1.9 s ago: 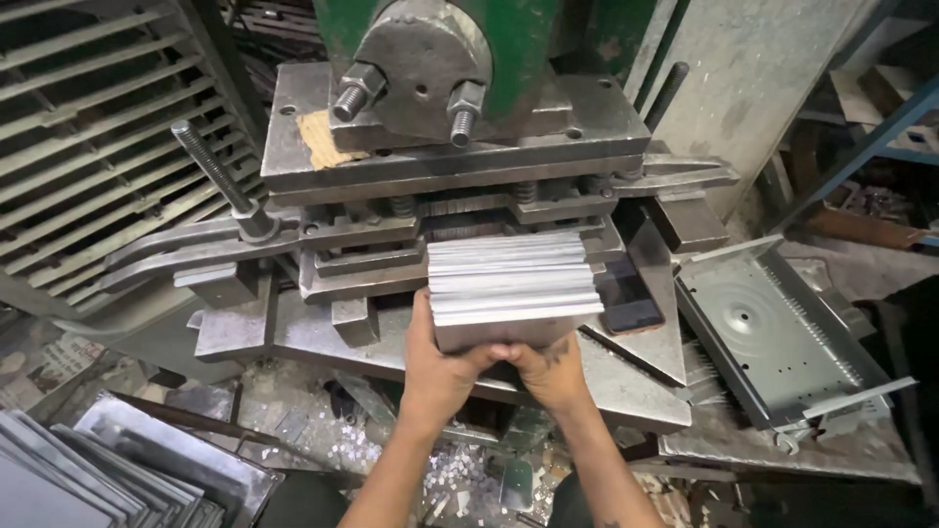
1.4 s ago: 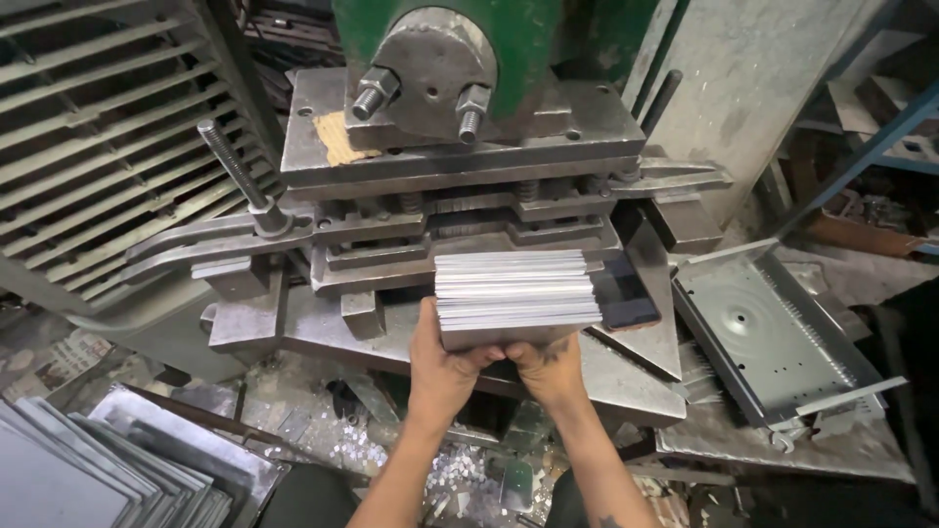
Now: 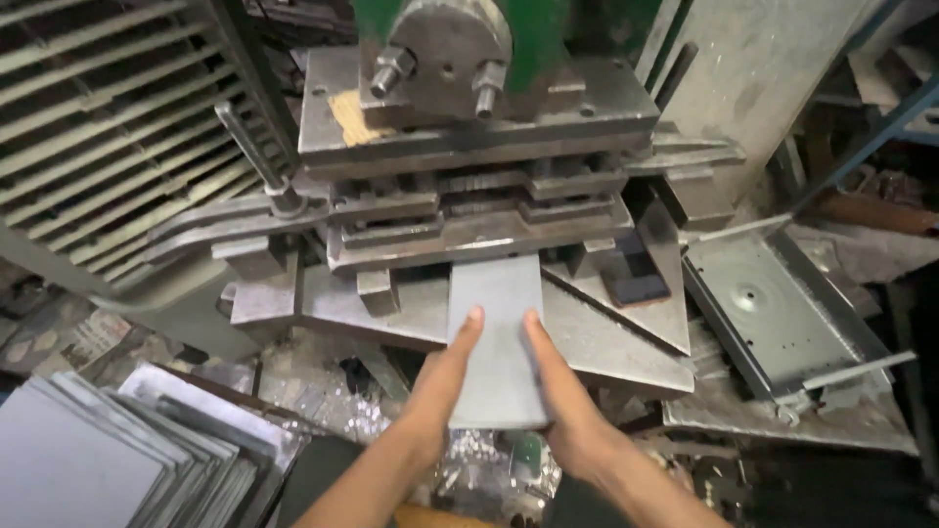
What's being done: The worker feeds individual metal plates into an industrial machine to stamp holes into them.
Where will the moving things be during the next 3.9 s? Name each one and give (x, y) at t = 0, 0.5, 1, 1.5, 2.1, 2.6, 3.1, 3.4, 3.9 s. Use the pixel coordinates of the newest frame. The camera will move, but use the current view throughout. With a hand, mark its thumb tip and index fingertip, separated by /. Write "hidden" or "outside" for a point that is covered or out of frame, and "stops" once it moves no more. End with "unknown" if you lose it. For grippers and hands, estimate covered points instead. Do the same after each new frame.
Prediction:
stack of punched metal plates: (496, 342) (494, 334) (504, 364) (524, 385) (525, 387) outside outside outside outside
left hand: (473, 314)/(487, 348) (484, 320)/(467, 365) (493, 369)/(495, 407) (463, 323)/(466, 345) (464, 331)/(442, 344) (685, 513)/(670, 507) outside outside outside
right hand: (532, 320)/(511, 330) (578, 334)/(532, 346) (547, 415)/(541, 400) (587, 423)/(562, 417) (586, 437)/(572, 415) outside outside outside outside

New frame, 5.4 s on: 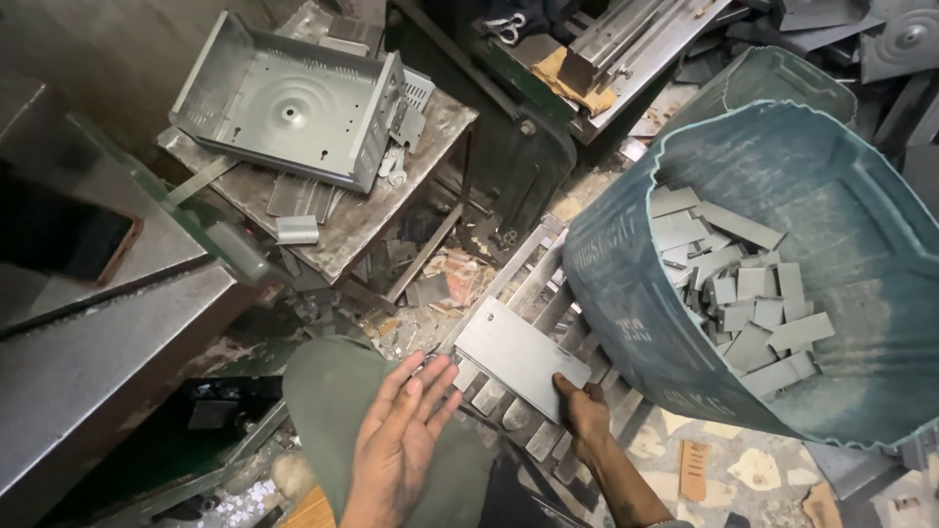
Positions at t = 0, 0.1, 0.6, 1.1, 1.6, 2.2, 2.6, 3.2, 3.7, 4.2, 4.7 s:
stack of punched metal plates: (521, 358) (517, 356) (508, 352) (500, 352) (496, 361) (492, 354) (495, 349) (499, 358) (494, 358) (497, 371) (483, 379)
left hand: (412, 387)/(422, 355) (411, 387)/(422, 354) (396, 395)/(406, 359) (387, 401)/(394, 366) (358, 414)/(375, 378) (337, 417)/(360, 382) (344, 413)/(368, 376) (371, 400)/(388, 372) outside unknown
right hand: (560, 381)/(577, 387) (557, 380)/(571, 386) (552, 369)/(579, 381) (488, 393)/(497, 316) (447, 378)/(450, 303) (447, 361)/(444, 316) (455, 359)/(455, 310) (492, 402)/(514, 330) (486, 409)/(506, 335) (493, 421)/(508, 347) (484, 444)/(508, 361)

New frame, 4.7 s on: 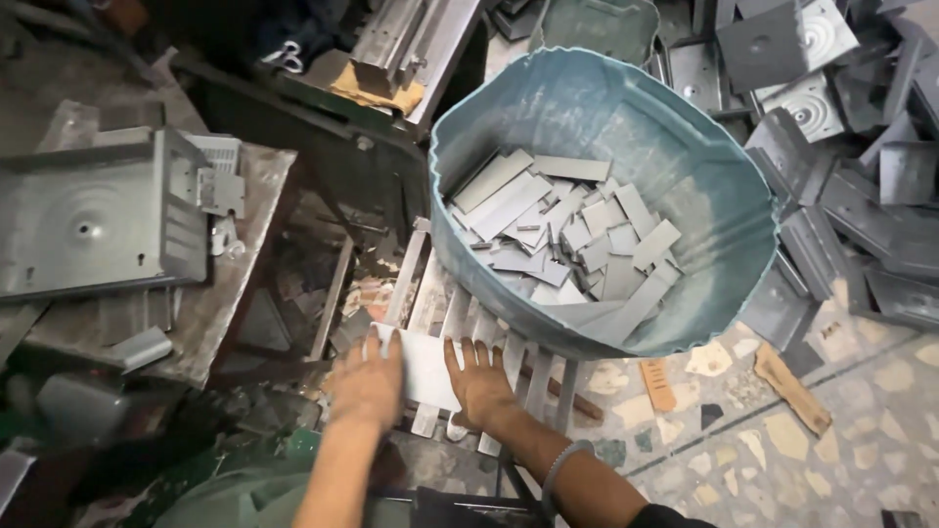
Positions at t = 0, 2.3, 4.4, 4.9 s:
stack of punched metal plates: (430, 368) (473, 424) hidden hidden
left hand: (386, 387)/(395, 335) (375, 454)/(325, 399) outside outside
right hand: (457, 425)/(448, 341) (449, 453)/(472, 422) unknown

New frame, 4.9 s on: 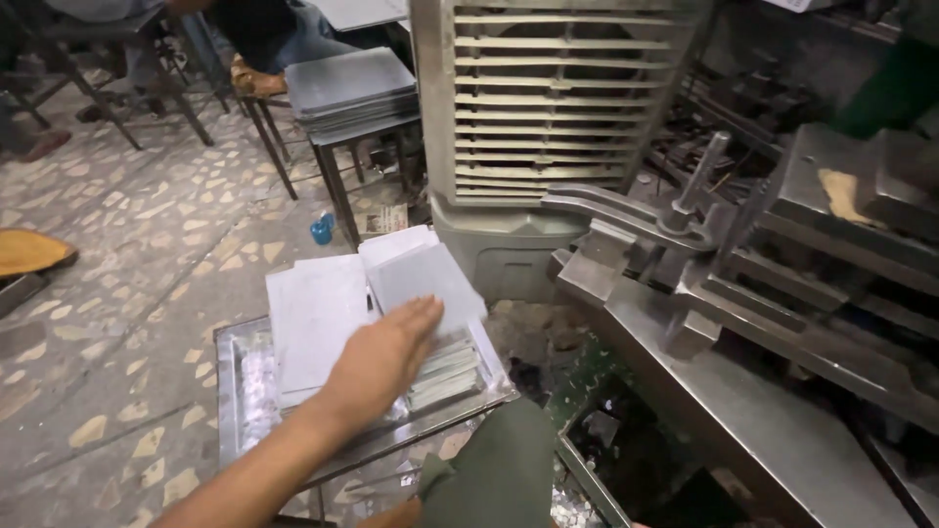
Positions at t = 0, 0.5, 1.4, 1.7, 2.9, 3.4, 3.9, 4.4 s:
gray rectangular metal plate: (424, 289) (487, 255) outside outside outside outside outside outside
left hand: (431, 343)/(445, 307) (415, 255)/(423, 256) (701, 320)/(707, 335) (546, 277)/(551, 280) (470, 329)/(474, 316) stops

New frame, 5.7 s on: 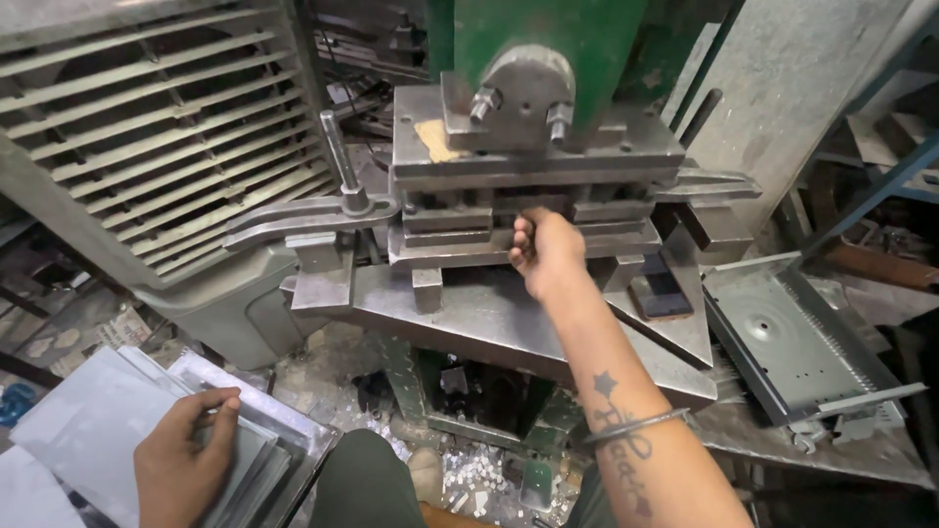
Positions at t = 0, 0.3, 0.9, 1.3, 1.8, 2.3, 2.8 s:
gray rectangular metal plate: hidden (543, 295) (511, 315) stops
stained gray metal plate: (111, 433) (111, 433) (146, 428) (268, 322) (519, 245) (523, 214) (529, 213)
left hand: (231, 411)/(230, 399) (229, 408)/(227, 396) (202, 491)/(181, 468) (154, 383)/(161, 375) (433, 257)/(438, 257) (317, 330)/(329, 316) (251, 408)/(242, 388)
right hand: (533, 211)/(522, 218) (537, 335)/(533, 338) (539, 361)/(522, 381) (524, 370)/(507, 387) (538, 276)/(524, 282) (508, 214)/(496, 218) (521, 220)/(512, 222)

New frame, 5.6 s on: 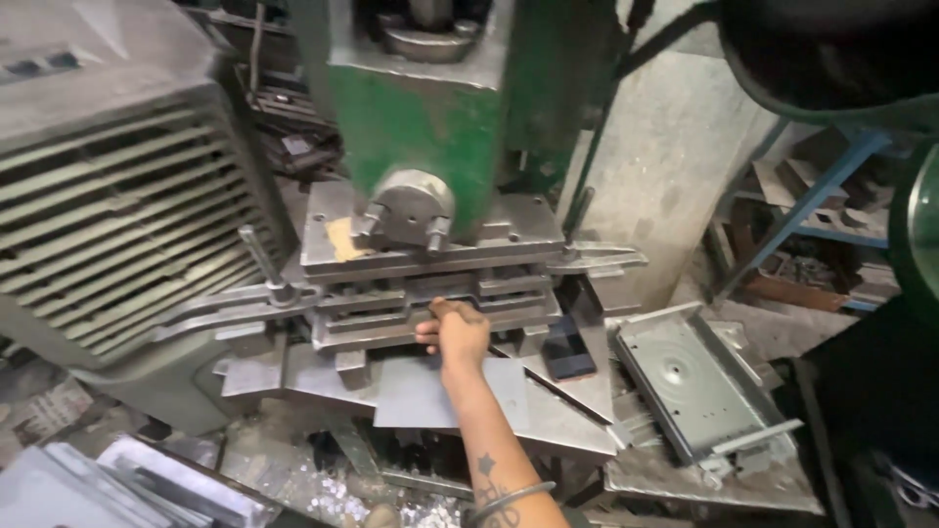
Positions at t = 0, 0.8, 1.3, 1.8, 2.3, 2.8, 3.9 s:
stained gray metal plate: (443, 302) (446, 288) (445, 295) (452, 338) (460, 388) stops
gray rectangular metal plate: (51, 496) (51, 496) (51, 496) (51, 496) (51, 496) outside (459, 294)
right hand: (436, 307)/(434, 307) (444, 293)/(441, 295) (445, 295)/(438, 300) (463, 289)/(459, 288) (471, 428)/(459, 427) (485, 451)/(471, 463) (440, 296)/(437, 299)

